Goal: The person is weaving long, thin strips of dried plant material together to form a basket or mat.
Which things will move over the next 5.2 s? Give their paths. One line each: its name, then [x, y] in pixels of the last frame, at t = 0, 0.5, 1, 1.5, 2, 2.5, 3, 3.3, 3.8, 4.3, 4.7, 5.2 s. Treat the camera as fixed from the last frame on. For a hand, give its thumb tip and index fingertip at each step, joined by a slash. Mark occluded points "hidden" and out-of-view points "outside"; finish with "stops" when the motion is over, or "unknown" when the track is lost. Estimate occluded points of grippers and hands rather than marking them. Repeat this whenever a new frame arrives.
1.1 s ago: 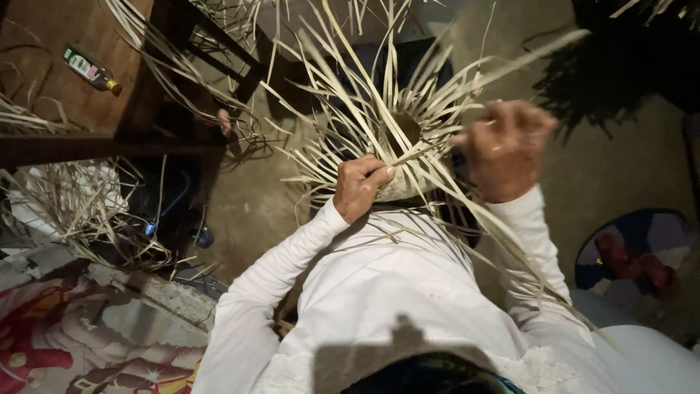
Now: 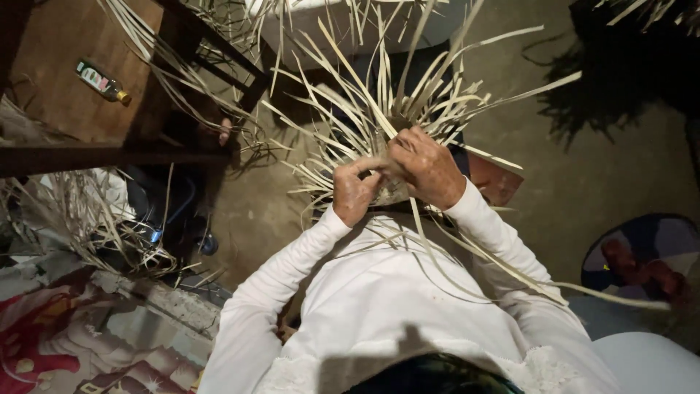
partly woven straw basket: [394, 151] [394, 152] [393, 149] [397, 149] [397, 149] [395, 145] [403, 145] [415, 121] [419, 119] [412, 116] stops
left hand: [390, 175]/[389, 167] [388, 170]/[392, 171] [392, 163]/[388, 164] [393, 164]/[394, 170] [393, 170]/[391, 159] [389, 165]/[392, 163] [405, 152]/[393, 168] [422, 129]/[413, 143] [416, 140]/[410, 147] [411, 135]/[406, 143] [414, 142]/[408, 135] [411, 139]/[406, 137]
right hand: [381, 168]/[390, 159] [394, 186]/[407, 181] [432, 204]/[409, 175] [400, 173]/[404, 167] [415, 148]/[412, 151] [396, 160]/[400, 151] [432, 193]/[414, 175] [441, 154]/[435, 140] [433, 148]/[428, 145] [429, 129]/[430, 129] [421, 148]/[427, 129] [417, 147]/[421, 129]

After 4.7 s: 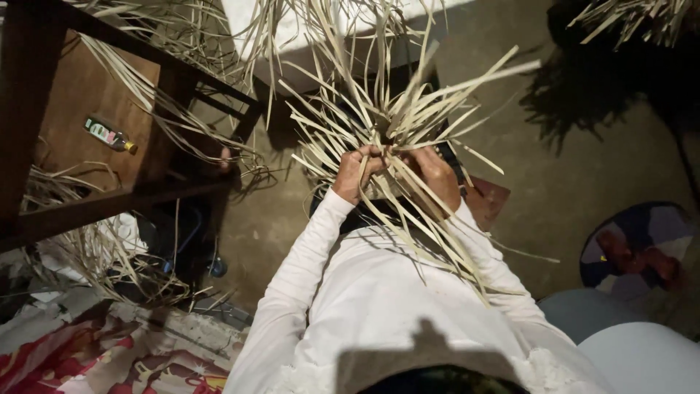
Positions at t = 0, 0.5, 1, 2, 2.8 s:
left hand: [393, 164]/[387, 157] [389, 162]/[385, 160] [386, 147]/[384, 145] [392, 173]/[380, 166] [388, 164]/[377, 160]
right hand: [399, 171]/[403, 153] [394, 171]/[396, 154] [408, 184]/[404, 169] [401, 170]/[405, 151] [402, 179]/[397, 170]

